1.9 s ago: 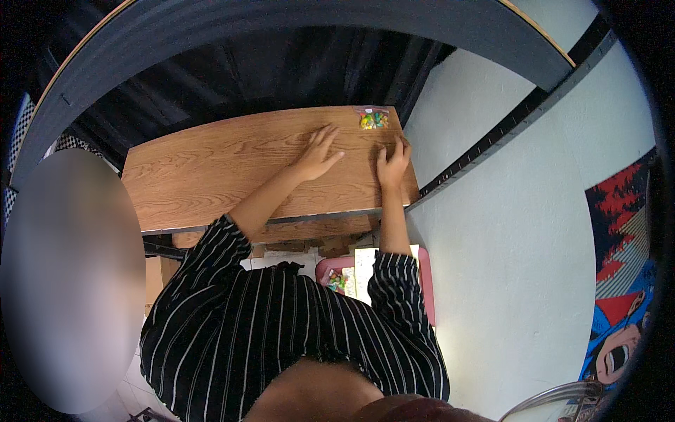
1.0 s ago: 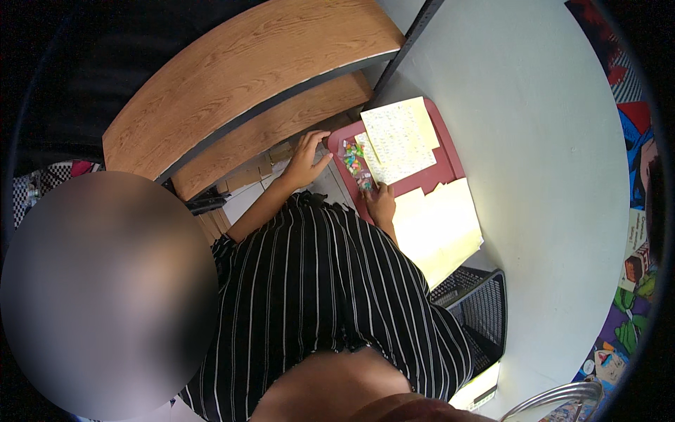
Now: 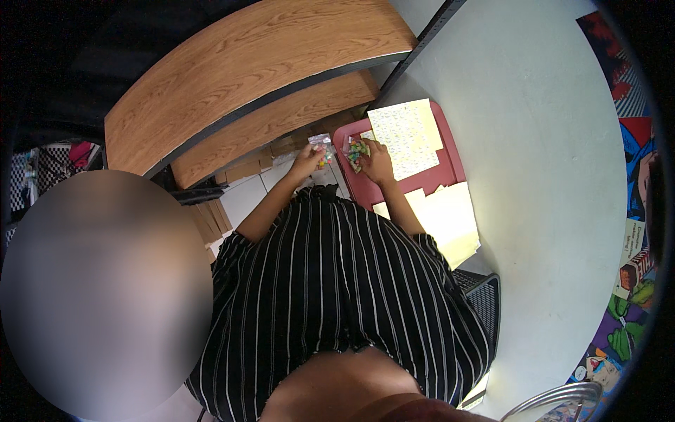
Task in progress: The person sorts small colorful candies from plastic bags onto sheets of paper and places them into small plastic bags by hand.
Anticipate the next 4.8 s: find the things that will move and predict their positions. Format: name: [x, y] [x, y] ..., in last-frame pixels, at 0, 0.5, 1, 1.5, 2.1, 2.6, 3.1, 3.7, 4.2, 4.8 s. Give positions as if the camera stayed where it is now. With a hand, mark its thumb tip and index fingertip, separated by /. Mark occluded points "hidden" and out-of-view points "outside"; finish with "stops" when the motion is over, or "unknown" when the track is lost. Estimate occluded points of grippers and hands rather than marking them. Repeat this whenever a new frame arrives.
small bag of pink and teal candies: [322, 149] [335, 130] [318, 128] [299, 66] [293, 34] [312, 29] [311, 32] [296, 36] [294, 34] [285, 37]
small bag of teal and mixed candies: [353, 156] [355, 164] [359, 172] [359, 175] [339, 33] [341, 37] [330, 34] [314, 38] [312, 36] [307, 37]
small bag of mostly green candies: [359, 149] [357, 162] [362, 168] [361, 173] [342, 29] [357, 26] [346, 22] [338, 26] [338, 24] [333, 25]
left hand: [324, 149]/[324, 147] [339, 137]/[340, 128] [323, 134]/[320, 125] [302, 77]/[290, 59] [311, 58]/[299, 37] [331, 63]/[322, 41] [323, 46]/[314, 26] [316, 44]/[308, 28] [315, 45]/[306, 30] [311, 44]/[301, 17]
right hand: [361, 157]/[364, 139] [356, 162]/[360, 150] [367, 159]/[370, 158] [358, 183]/[364, 168] [338, 36]/[345, 28] [363, 38]/[363, 28] [339, 42]/[336, 26] [318, 40]/[320, 29] [318, 39]/[321, 31] [316, 39]/[317, 25]

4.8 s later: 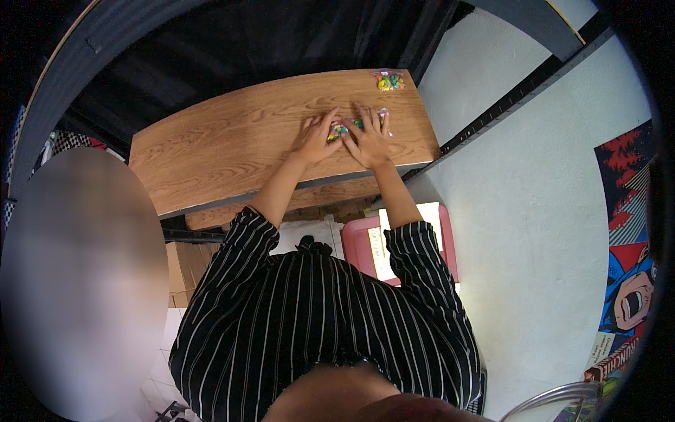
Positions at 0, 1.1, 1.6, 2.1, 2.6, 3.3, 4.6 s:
small bag of pink and teal candies: [319, 127] [324, 91] [332, 83] [331, 82] [331, 81] [331, 79] hidden
small bag of teal and mixed candies: [339, 130] [344, 89] [350, 82] [349, 81] [350, 80] [350, 80] hidden
small bag of mostly green candies: [365, 122] [366, 85] [367, 80] [365, 80] [366, 80] [366, 80] hidden
left hand: [341, 137]/[337, 107] [335, 102]/[334, 89] [343, 102]/[345, 85] [342, 102]/[344, 84] [345, 102]/[347, 83] [345, 102]/[346, 82] [388, 397]/[412, 377]
right hand: [346, 134]/[350, 118] [359, 96]/[360, 80] [359, 98]/[362, 82] [359, 99]/[364, 84] [358, 100]/[364, 84] [369, 106]/[384, 92] [347, 344]/[350, 346]

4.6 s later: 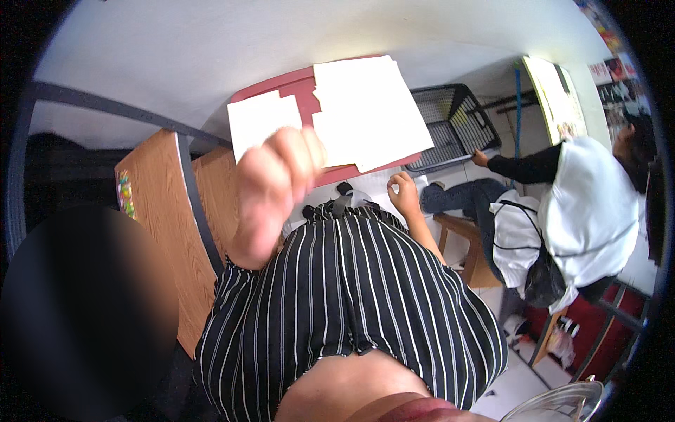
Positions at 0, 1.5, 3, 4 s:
left hand: [250, 269]/[270, 206] [342, 162]/[352, 169] [459, 131]/[456, 126] [481, 148]/[473, 137]
right hand: [390, 187]/[391, 184] [399, 236]/[401, 230] [481, 164]/[484, 159] [560, 134]/[568, 137]

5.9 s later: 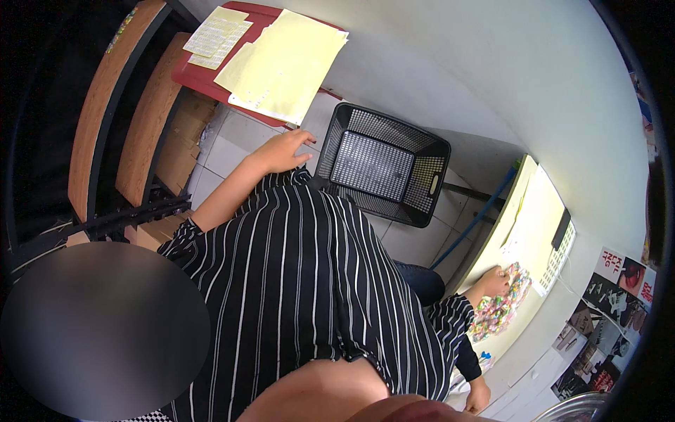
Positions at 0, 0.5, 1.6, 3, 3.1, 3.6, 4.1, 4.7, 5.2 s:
bunch of small candy bags: [510, 281] [502, 313] [220, 60] [227, 45] [230, 47] [192, 41] stops
small bag of yellow, orange and green candies: hidden hidden hidden hidden hidden [232, 67] [202, 75] [193, 86] [192, 94]
left hand: [309, 157]/[311, 140] [301, 157]/[303, 141] [182, 138]/[180, 130] [179, 133]/[177, 127] [180, 132]/[177, 125] [190, 89]/[190, 81] [198, 77]/[202, 72] [190, 78]/[194, 76] [194, 84]/[195, 81]
right hand: [502, 270]/[507, 275] [509, 302]/[506, 304] [271, 47]/[267, 50] [268, 62]/[274, 44] [270, 62]/[277, 44] [224, 61]/[239, 54] [205, 65]/[208, 65] [239, 74]/[237, 72] [262, 95]/[261, 94]

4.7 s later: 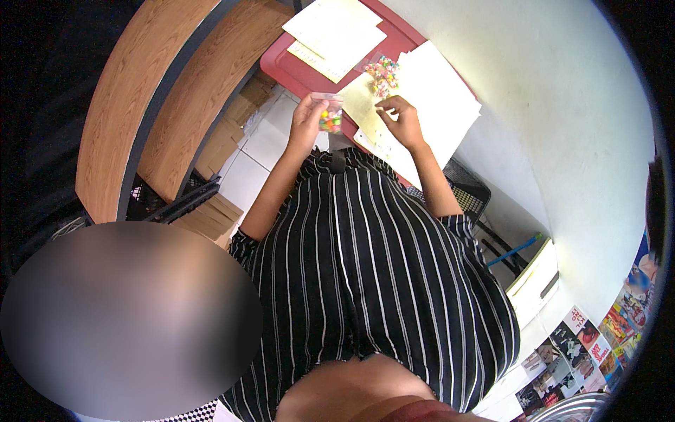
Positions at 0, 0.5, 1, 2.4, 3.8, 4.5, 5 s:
left hand: [326, 101]/[331, 99] [329, 109]/[323, 101] [330, 108]/[328, 102] [341, 94]/[341, 90] [328, 101]/[329, 92] [317, 93]/[323, 87] [321, 94]/[325, 89]
right hand: [380, 113]/[377, 108] [382, 134]/[380, 131] [385, 133]/[384, 131] [357, 97]/[345, 91] [357, 102]/[358, 98] [335, 94]/[337, 90] [335, 93]/[339, 90]

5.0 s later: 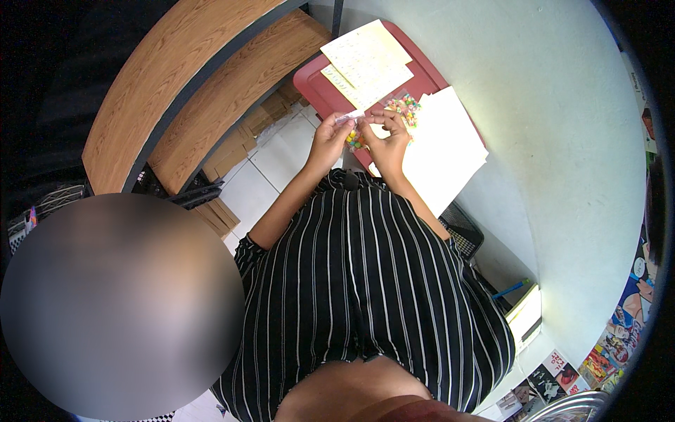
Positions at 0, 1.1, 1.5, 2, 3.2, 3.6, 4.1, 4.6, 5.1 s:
small bag of yellow, orange and green candies: [353, 132] [349, 138] [343, 134] [325, 98] stops
small bag of multicolored candies: hidden hidden hidden hidden [371, 118] [360, 133] [358, 124] [360, 135] [360, 129]
left hand: [350, 121]/[354, 117] [351, 126]/[354, 124] [343, 124]/[345, 123] [315, 95]/[312, 89] [367, 104]/[371, 101] [357, 122]/[361, 121] [359, 131]/[357, 117] [359, 130]/[361, 128] [356, 130]/[353, 128]
right hand: [364, 123]/[368, 121] [362, 128]/[359, 126] [369, 142]/[372, 134] [416, 180]/[418, 173] [372, 121]/[378, 109] [368, 127]/[366, 123] [371, 120]/[365, 121] [371, 124]/[366, 123] [362, 135]/[363, 134]

